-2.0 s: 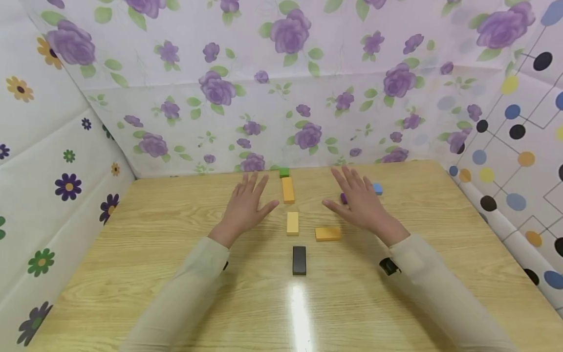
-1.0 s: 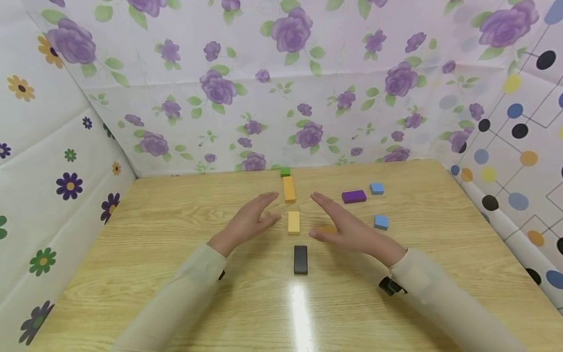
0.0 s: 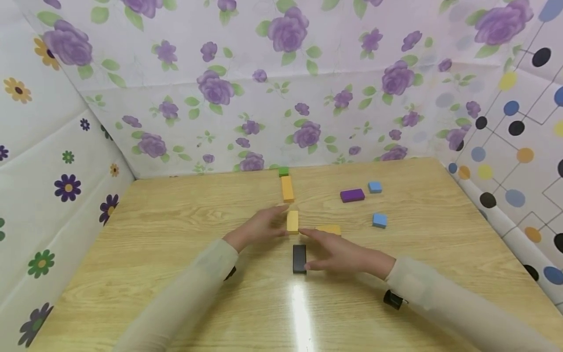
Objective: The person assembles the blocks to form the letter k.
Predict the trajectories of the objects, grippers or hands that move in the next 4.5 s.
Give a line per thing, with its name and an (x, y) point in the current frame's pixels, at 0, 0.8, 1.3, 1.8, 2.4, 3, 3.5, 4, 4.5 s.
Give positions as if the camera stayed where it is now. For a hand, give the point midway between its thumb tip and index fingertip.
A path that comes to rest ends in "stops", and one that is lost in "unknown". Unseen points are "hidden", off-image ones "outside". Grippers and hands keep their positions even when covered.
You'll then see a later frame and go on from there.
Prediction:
right hand: (298, 244) (297, 254) (297, 256) (295, 254) stops

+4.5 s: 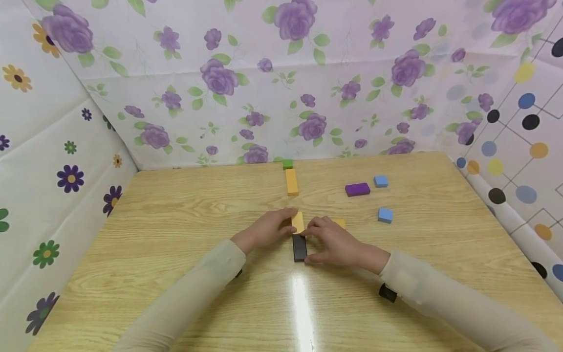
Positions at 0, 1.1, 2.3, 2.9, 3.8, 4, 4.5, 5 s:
left hand: (293, 218) (294, 218) (295, 220) (297, 232) (298, 235) unknown
right hand: (299, 246) (300, 246) (310, 209) (317, 199) stops

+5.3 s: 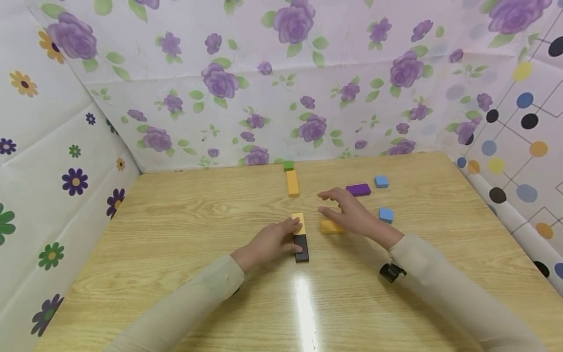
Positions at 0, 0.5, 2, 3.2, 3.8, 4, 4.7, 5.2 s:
long orange block: (292, 183) (292, 183) (292, 183) (292, 189) (296, 198) stops
right hand: (314, 201) (298, 179) (289, 182) (289, 187) (292, 194) stops

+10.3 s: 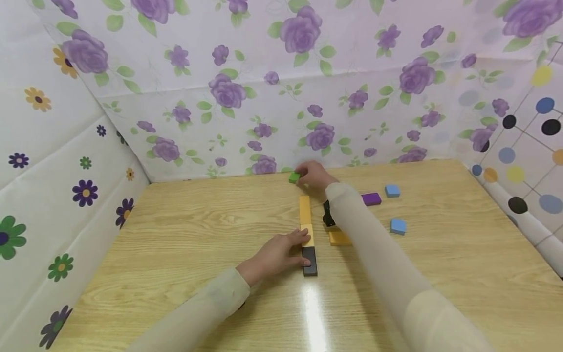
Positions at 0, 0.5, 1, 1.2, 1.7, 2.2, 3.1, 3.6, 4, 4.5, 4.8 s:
small green block: (294, 177) (295, 181) (297, 179) (299, 179) (303, 184) (304, 190) stops
right hand: (293, 178) (293, 178) (295, 177) (297, 178) (301, 183) stops

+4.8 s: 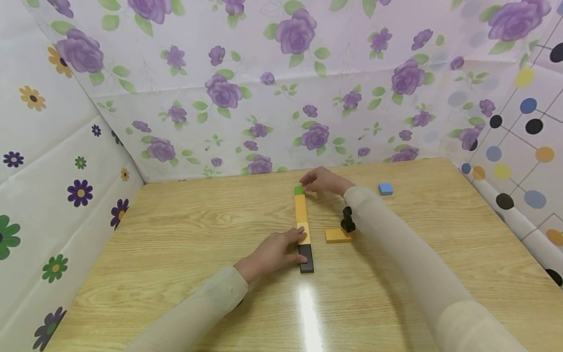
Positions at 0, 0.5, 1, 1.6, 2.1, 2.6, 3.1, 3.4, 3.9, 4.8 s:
right hand: (298, 185) (303, 175) (309, 177) (325, 192) (335, 209) (336, 226) (338, 231) (339, 232) (338, 233) (329, 236)

